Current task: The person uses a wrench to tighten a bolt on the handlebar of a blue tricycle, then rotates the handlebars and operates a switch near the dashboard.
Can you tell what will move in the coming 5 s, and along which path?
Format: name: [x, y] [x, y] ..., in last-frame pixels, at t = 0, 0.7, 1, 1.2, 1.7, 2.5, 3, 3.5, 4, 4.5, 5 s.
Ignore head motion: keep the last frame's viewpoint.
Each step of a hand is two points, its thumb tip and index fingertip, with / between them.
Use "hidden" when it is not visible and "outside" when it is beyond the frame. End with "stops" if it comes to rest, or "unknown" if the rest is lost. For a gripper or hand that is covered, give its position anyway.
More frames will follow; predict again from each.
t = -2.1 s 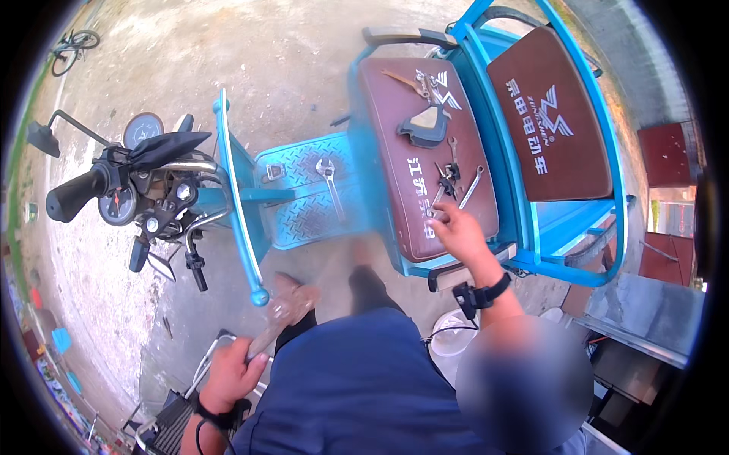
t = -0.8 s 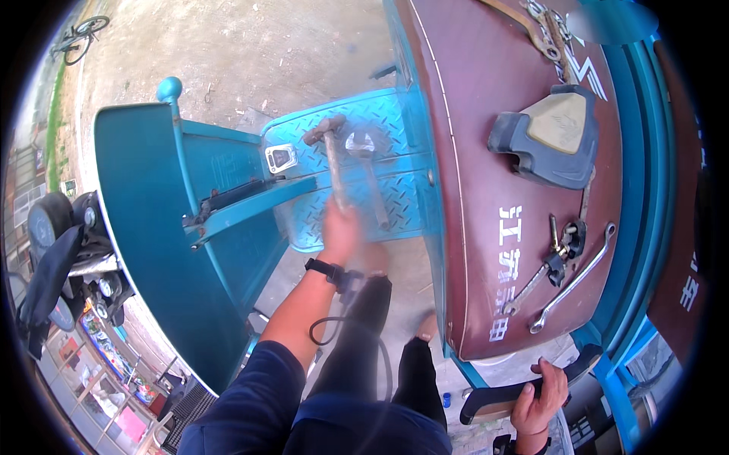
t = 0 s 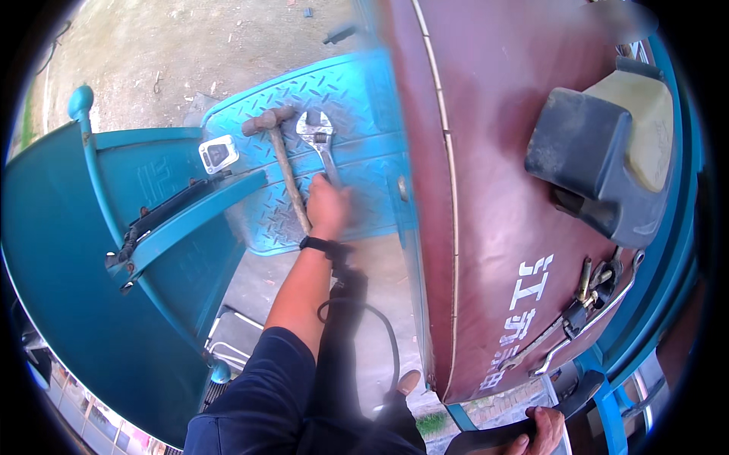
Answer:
large silver adjustable wrench: [326, 157] [325, 287] outside outside [156, 411] [131, 335] [152, 368] [166, 385] [159, 401] [154, 435] [162, 404]
left hand: [347, 187]/[326, 182] [340, 327]/[341, 319] outside outside [132, 434]/[127, 414] [90, 358]/[98, 343] [100, 371]/[110, 359] [115, 382]/[126, 371] [114, 391]/[120, 372] [108, 416]/[113, 390] [125, 427]/[141, 420]
right hand: [524, 434]/[538, 407] [528, 405]/[541, 385] [534, 379]/[545, 363] [529, 365]/[542, 343] outside/[413, 454] [159, 445]/[159, 410] [199, 450]/[200, 429] [200, 450]/[212, 442] [175, 448]/[189, 443] outside outside

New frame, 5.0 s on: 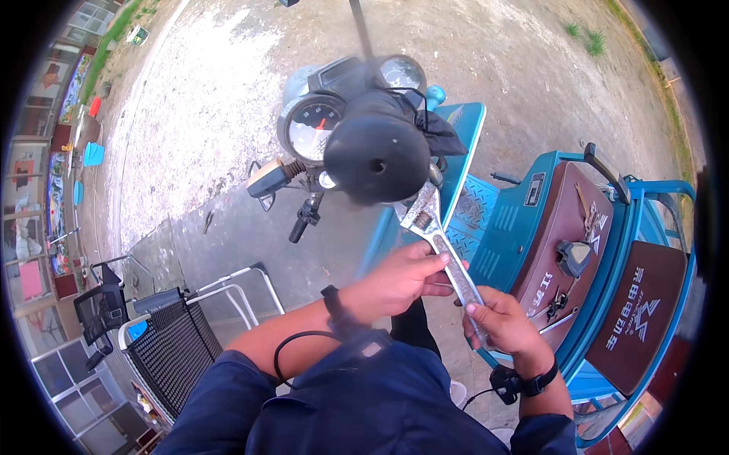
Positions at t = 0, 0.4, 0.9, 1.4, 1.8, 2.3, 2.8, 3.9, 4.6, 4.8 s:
large silver adjustable wrench: [448, 259] [459, 232] [455, 226] [454, 224] [451, 231] [439, 241] [438, 242] [435, 259] [446, 232] [440, 236]
left hand: [448, 253]/[458, 255] [458, 230]/[470, 236] [438, 209]/[453, 211] [437, 211]/[448, 208] [433, 212]/[440, 210] [426, 218]/[431, 217] [425, 222]/[435, 232] [430, 244]/[437, 247] [430, 214]/[438, 216] [430, 217]/[438, 220]
right hand: [469, 307]/[460, 310] [492, 276]/[490, 282] [499, 273]/[494, 242] [496, 261]/[488, 232] [483, 273]/[481, 239] [455, 291]/[463, 253] [453, 299]/[461, 260] [456, 316]/[458, 281] [472, 278]/[472, 247] [463, 282]/[467, 253]

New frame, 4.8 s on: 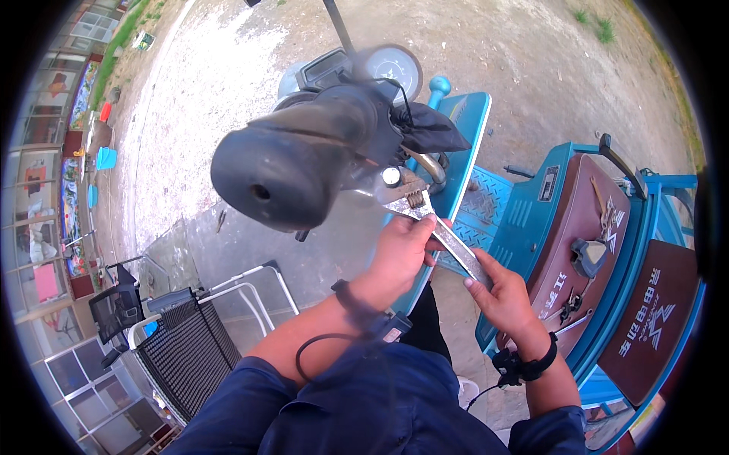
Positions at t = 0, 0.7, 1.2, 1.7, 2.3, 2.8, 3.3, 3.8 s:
large silver adjustable wrench: [444, 235] [436, 233] [457, 252] [467, 260] [417, 255] [465, 242] [435, 238] [452, 240]
left hand: [432, 216]/[441, 218] [338, 213]/[339, 212] [293, 154]/[291, 145] [310, 149]/[312, 138] [315, 155]/[310, 143] [318, 153]/[321, 141] [300, 155]/[306, 146] [291, 167]/[299, 155]
right hand: [468, 284]/[473, 252] [461, 291]/[468, 264] [475, 287]/[470, 276] [486, 274]/[470, 276] [428, 308]/[414, 299] [496, 305]/[489, 270] [456, 300]/[461, 264] [484, 296]/[482, 261]

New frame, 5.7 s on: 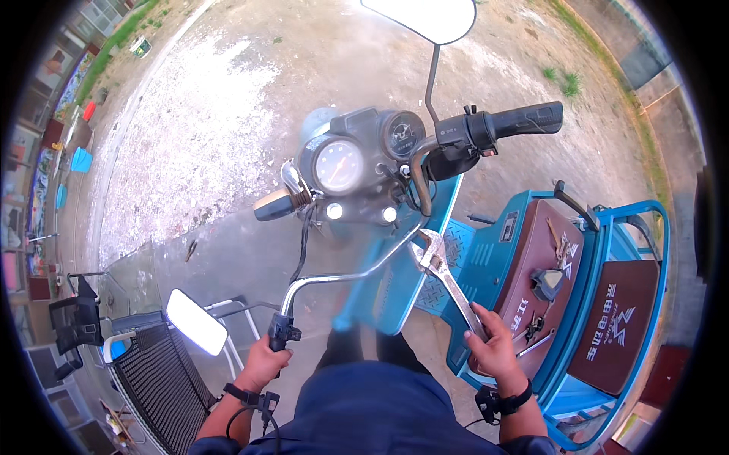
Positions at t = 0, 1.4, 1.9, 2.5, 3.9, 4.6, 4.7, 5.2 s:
large silver adjustable wrench: [449, 282] [454, 280] [449, 280] [434, 246] [417, 260] [418, 262] [418, 264] [414, 267]
tricycle handlebar assembly with gauges: [364, 193] [360, 190] [361, 192] [359, 194] [356, 198] stops
left hand: [290, 353]/[283, 348] [289, 317]/[293, 325] [276, 308]/[283, 318] [270, 303]/[279, 318] [257, 270]/[256, 272] [317, 195]/[312, 189] [310, 213]/[304, 205] [301, 313]/[306, 315]
right hand: [467, 336]/[473, 307] [475, 331]/[477, 302] [470, 332]/[473, 302] [465, 288]/[463, 261] [435, 306]/[441, 277] [449, 293]/[436, 313] [449, 293]/[435, 313] [443, 297]/[429, 318]

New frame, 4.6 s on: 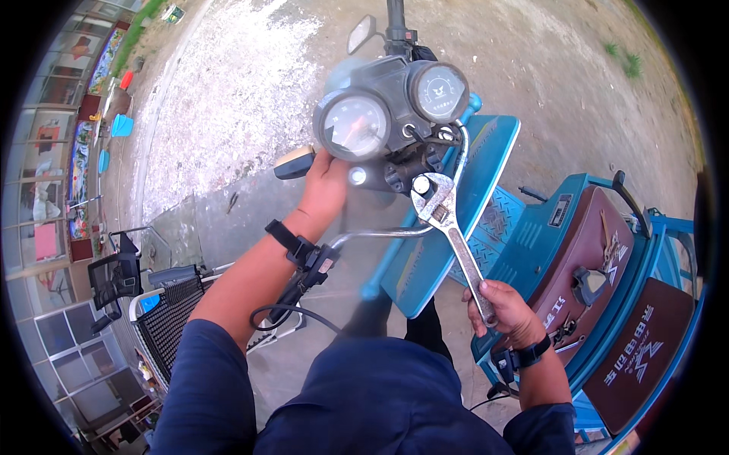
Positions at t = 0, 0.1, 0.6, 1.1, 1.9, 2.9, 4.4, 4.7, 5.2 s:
large silver adjustable wrench: [456, 239] [455, 241] [450, 243] [434, 250] [471, 246] [480, 213] [463, 237] stops
tricycle handlebar assembly with gauges: [393, 162] [394, 161] [389, 164] [390, 161] [395, 158] [393, 166] [402, 159] [406, 158] [415, 154]
left hand: [346, 155]/[344, 147] [338, 175]/[334, 164] [322, 281]/[330, 281] [330, 283]/[335, 287] [334, 281]/[336, 285] [333, 286]/[338, 288] [338, 277]/[340, 279] [319, 269]/[324, 266] [272, 228]/[275, 220]
right hand: [484, 280]/[466, 299] [483, 280]/[465, 299] [476, 284]/[457, 304] [448, 299]/[425, 313] [489, 292]/[475, 308] [521, 235]/[520, 260] [495, 271]/[479, 293] [497, 271]/[480, 292] [492, 280]/[472, 298]

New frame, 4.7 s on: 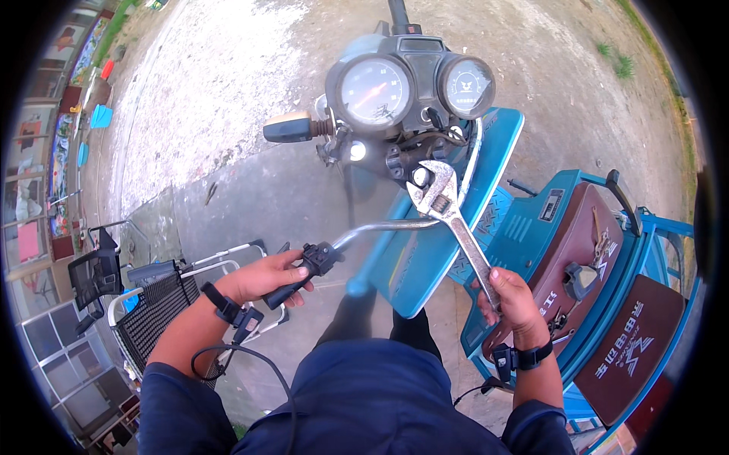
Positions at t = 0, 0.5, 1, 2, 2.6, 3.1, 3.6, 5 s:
large silver adjustable wrench: [460, 231] [459, 235] [461, 236] [463, 232] [456, 239] [445, 248] [440, 248] [423, 246]
tricycle handlebar assembly with gauges: [399, 148] [408, 143] [418, 142] [417, 142] [412, 146] [412, 149] [418, 147] [409, 142]
left hand: [305, 266]/[310, 262] [254, 222]/[257, 214] [248, 182]/[255, 183] [361, 166]/[349, 128] [355, 151]/[354, 131] [354, 154]/[352, 130] [358, 155]/[356, 130] [356, 152]/[347, 127]
right hand: [493, 268]/[475, 289] [488, 276]/[467, 295] [490, 278]/[468, 297] [491, 279]/[471, 297] [482, 286]/[458, 303] [467, 296]/[439, 311] [452, 303]/[424, 316] [422, 304]/[394, 311]

